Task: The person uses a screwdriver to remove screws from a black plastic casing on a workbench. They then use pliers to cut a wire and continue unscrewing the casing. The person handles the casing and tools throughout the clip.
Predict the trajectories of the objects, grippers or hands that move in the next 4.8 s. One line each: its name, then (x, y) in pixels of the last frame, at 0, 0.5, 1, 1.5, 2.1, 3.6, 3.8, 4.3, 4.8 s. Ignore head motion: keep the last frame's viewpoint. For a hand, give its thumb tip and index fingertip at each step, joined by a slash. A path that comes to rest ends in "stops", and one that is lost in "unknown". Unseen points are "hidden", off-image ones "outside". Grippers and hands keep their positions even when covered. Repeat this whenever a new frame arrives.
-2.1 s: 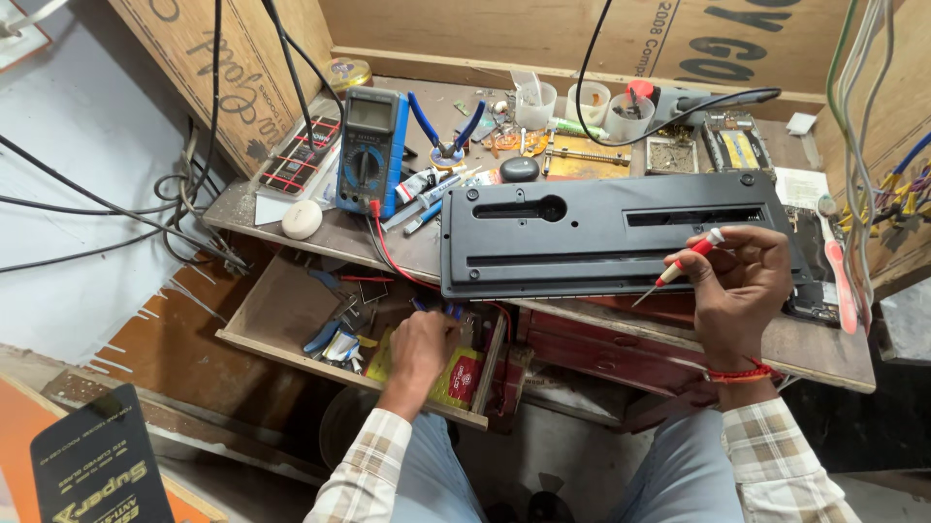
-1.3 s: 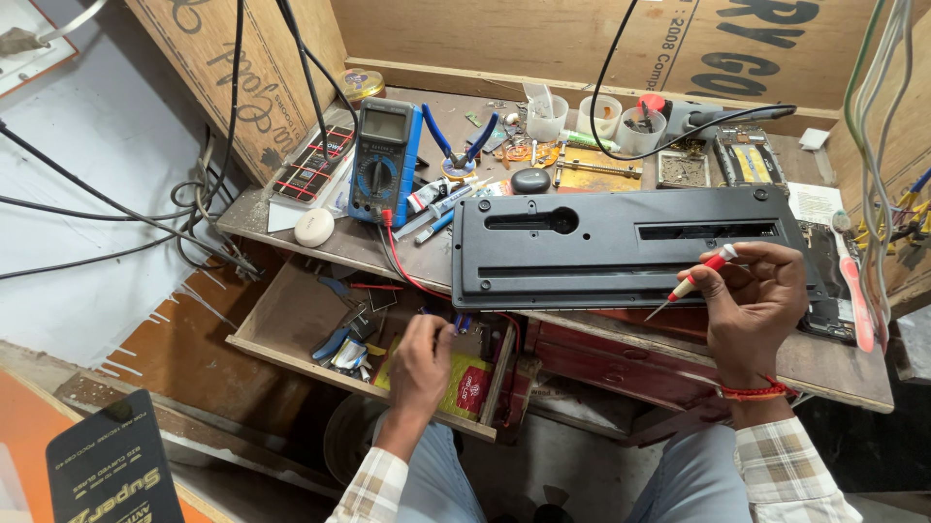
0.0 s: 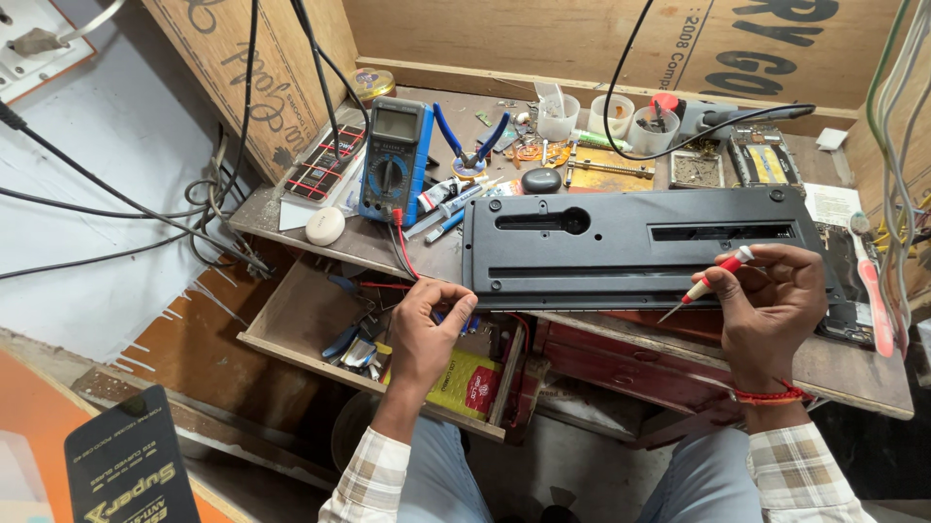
red and cream precision screwdriver: (708, 282) (710, 283) (711, 278) (712, 268) (543, 241) (483, 243) (479, 244) (445, 253) (446, 248)
black plastic keyboard casing: (643, 248) (643, 248) (643, 248) (627, 239) (617, 246) (620, 244) (621, 243) (625, 240) (626, 236)
left hand: (471, 298)/(467, 297) (471, 296)/(470, 284) (470, 292)/(470, 282) (485, 288)/(486, 292) (489, 285)/(510, 313) (489, 280)/(506, 308) (489, 280)/(506, 309) (486, 278)/(509, 305) (486, 275)/(507, 300)
right hand: (712, 266)/(752, 254) (713, 266)/(753, 254) (715, 261)/(755, 250) (720, 248)/(761, 247) (549, 225)/(578, 205) (482, 234)/(508, 220) (477, 237)/(503, 219) (441, 253)/(444, 232) (429, 252)/(451, 227)

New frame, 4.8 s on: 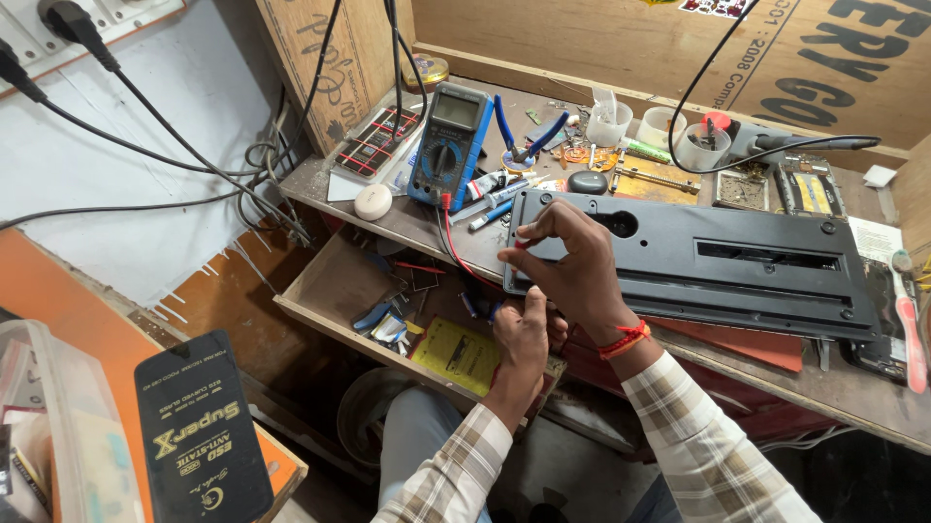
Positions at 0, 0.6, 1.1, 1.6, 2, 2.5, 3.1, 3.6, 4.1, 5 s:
red and cream precision screwdriver: (519, 254) (510, 259) (501, 257) (509, 254) (499, 258) (503, 253) (504, 251) (497, 257) (506, 247) (521, 251)
right hand: (503, 256)/(527, 236) (495, 260)/(522, 249) (493, 265)/(510, 249) (497, 259)/(519, 241) (490, 264)/(507, 247) (490, 262)/(511, 242) (494, 257)/(513, 241) (495, 254)/(507, 249) (497, 256)/(512, 241) (505, 250)/(545, 243)

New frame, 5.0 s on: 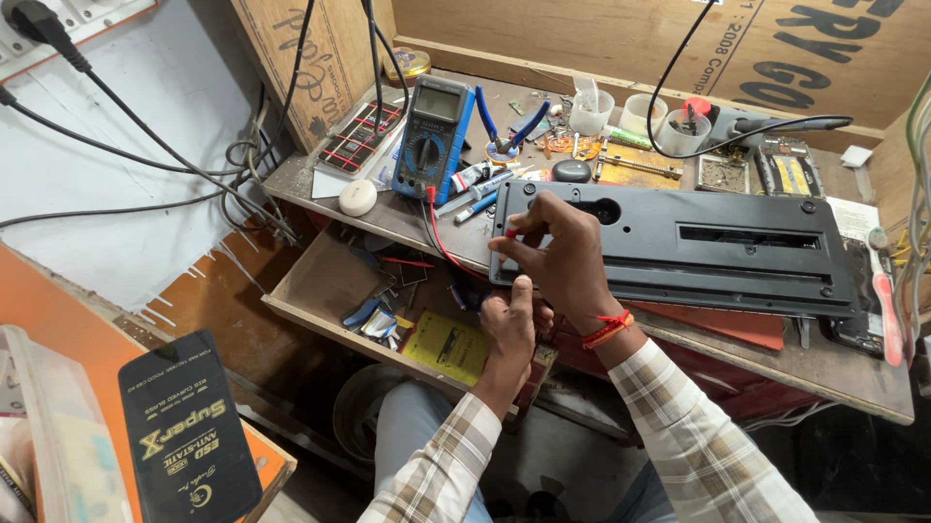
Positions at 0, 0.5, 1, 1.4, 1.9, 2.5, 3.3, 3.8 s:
red and cream precision screwdriver: (508, 241) (615, 217) (668, 237) (670, 238) (666, 243) (664, 242) (666, 246) (669, 249)
left hand: (523, 275)/(543, 298) (524, 276)/(534, 299) (513, 274)/(521, 293) (475, 316)/(475, 310) (506, 309)/(510, 310) (522, 323)/(524, 316) (578, 285)/(578, 279) (582, 287)/(580, 284)
right hand: (492, 242)/(530, 232) (639, 193)/(666, 188) (695, 220)/(721, 224) (692, 225)/(720, 227) (690, 228)/(718, 225) (687, 229)/(714, 226) (690, 234)/(717, 230) (691, 239)/(718, 234)

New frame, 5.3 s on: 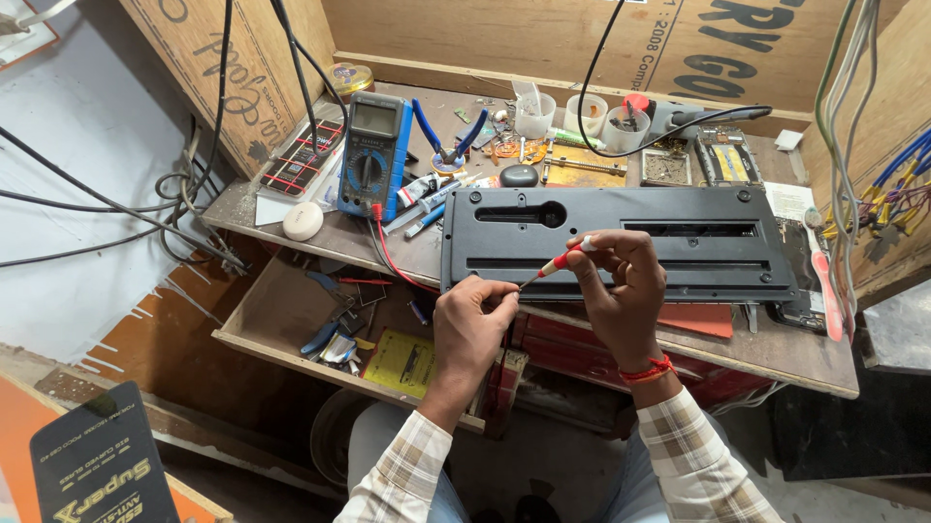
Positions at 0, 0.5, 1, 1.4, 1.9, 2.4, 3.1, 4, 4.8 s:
red and cream precision screwdriver: (559, 263) (557, 266) (556, 266) (537, 269) (529, 270) (518, 266) (504, 269) (494, 269) (501, 266)
left hand: (513, 292)/(512, 289) (515, 293)/(512, 295) (514, 294)/(511, 295) (514, 298)/(511, 293) (507, 307)/(494, 282) (511, 305)/(507, 270) (503, 307)/(497, 268) stops
right hand: (572, 257)/(594, 245) (572, 259)/(593, 246) (571, 258)/(594, 246) (541, 259)/(555, 244) (534, 259)/(548, 244) (519, 257)/(529, 242) (502, 264)/(511, 247) (487, 268)/(496, 251) (487, 274)/(511, 256)

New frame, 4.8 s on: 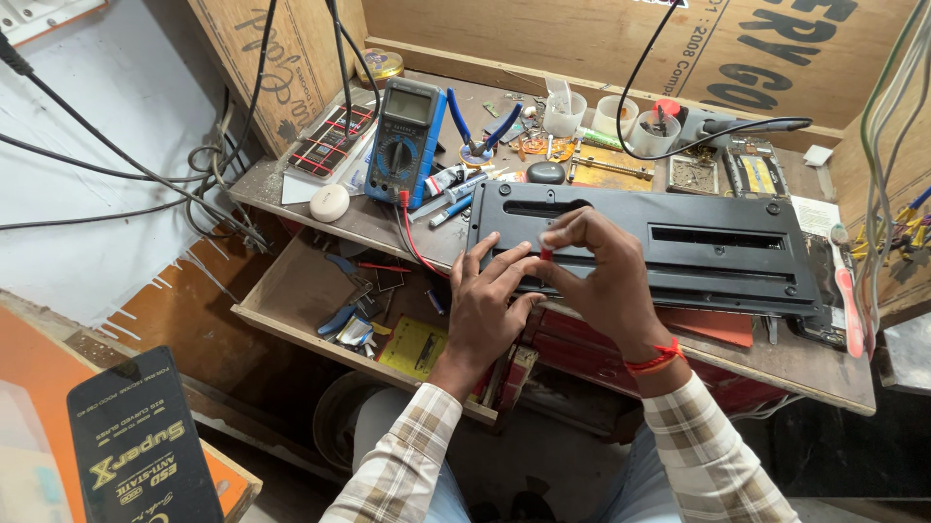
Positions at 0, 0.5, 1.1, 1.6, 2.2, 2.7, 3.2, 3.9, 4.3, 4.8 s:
red and cream precision screwdriver: (545, 259) (545, 263) (544, 259) (539, 261) (544, 257) (546, 257) (542, 261) (645, 239) (705, 268) (678, 277)
left hand: (537, 296)/(534, 263) (533, 297)/(534, 261) (535, 297)/(535, 258) (532, 295)/(533, 260) (535, 295)/(534, 258) (533, 296)/(535, 259) (534, 297)/(531, 257) (531, 301)/(526, 260) (420, 310)/(411, 293) (441, 340)/(438, 335)
right hand: (530, 265)/(556, 249) (537, 259)/(555, 250) (539, 260)/(553, 246) (527, 270)/(544, 251) (531, 271)/(555, 248) (534, 261)/(564, 251) (542, 261)/(544, 252) (667, 221)/(702, 211) (733, 250)/(760, 238) (701, 259)/(725, 252)

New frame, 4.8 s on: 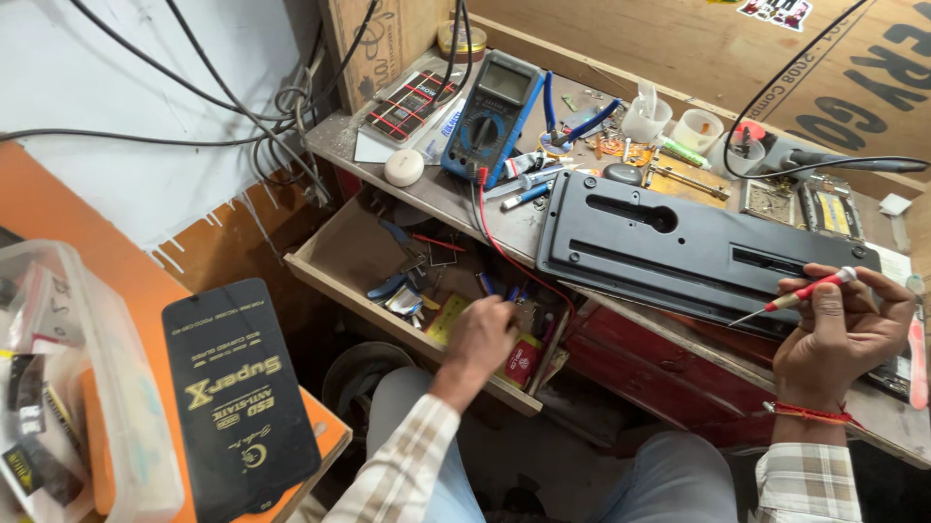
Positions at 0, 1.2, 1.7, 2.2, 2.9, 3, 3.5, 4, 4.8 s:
red and cream precision screwdriver: (793, 298) (815, 305) (823, 292) (835, 298) (838, 310) (838, 314) (813, 317) (778, 304) (759, 294)
left hand: (517, 322)/(513, 316) (571, 217)/(569, 216) (670, 186)/(668, 183) (683, 202)/(677, 201) (702, 223)/(696, 223) (701, 227)/(695, 227) (630, 181)/(626, 180) (599, 177)/(598, 177) (567, 170)/(573, 171)
right hand: (826, 283)/(855, 281) (846, 290)/(870, 287) (853, 274)/(875, 259) (853, 282)/(867, 267) (852, 293)/(864, 279) (848, 298)/(860, 286) (831, 296)/(837, 282) (798, 283)/(803, 268) (769, 266)/(778, 252)

